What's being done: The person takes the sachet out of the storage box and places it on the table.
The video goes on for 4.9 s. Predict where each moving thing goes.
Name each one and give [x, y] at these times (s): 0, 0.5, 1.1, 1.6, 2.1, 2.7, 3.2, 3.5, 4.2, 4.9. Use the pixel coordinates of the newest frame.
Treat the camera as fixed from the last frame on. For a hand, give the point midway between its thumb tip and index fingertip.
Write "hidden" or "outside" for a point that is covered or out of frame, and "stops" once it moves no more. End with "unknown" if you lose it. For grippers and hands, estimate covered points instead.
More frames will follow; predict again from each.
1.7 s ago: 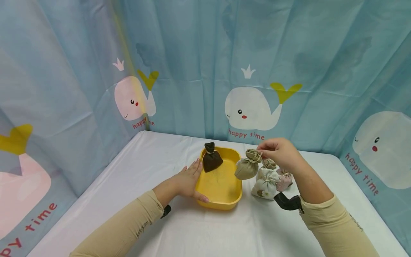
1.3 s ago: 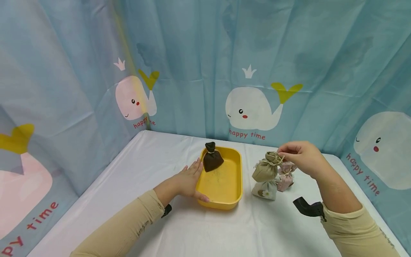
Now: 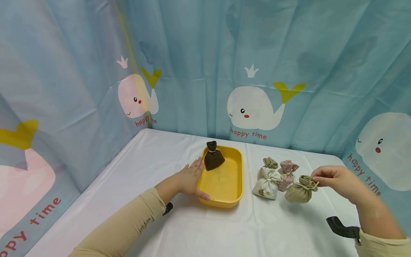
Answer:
khaki drawstring sachet: [299, 191] [292, 199] [287, 193] stops
right hand: [310, 180] [299, 186] [289, 177] [287, 174] [286, 168] [274, 157] [245, 151] [233, 147] [214, 144] [212, 147]

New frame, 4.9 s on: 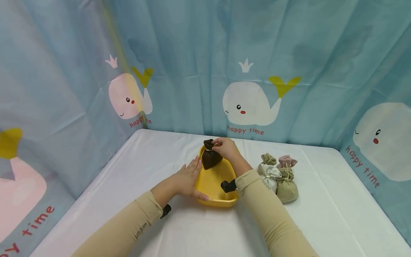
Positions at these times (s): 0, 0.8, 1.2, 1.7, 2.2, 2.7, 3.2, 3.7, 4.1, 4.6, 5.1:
dark brown drawstring sachet: [211, 156] [211, 157] [213, 157] [216, 154] [219, 150] [224, 149] [233, 151] [251, 152] [274, 149] [303, 155] [316, 171]
right hand: [208, 146] [209, 148] [213, 147] [217, 145] [221, 139] [227, 137] [238, 138] [257, 137] [284, 135] [315, 142] [327, 159]

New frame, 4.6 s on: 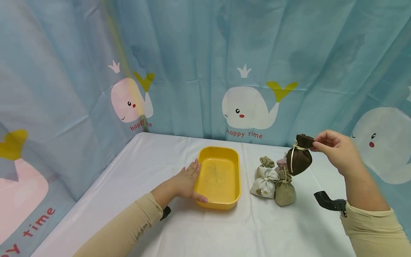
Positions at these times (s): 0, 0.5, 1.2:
dark brown drawstring sachet: [299, 157] [313, 172] [306, 184]
right hand: [311, 144] [323, 161] [313, 173]

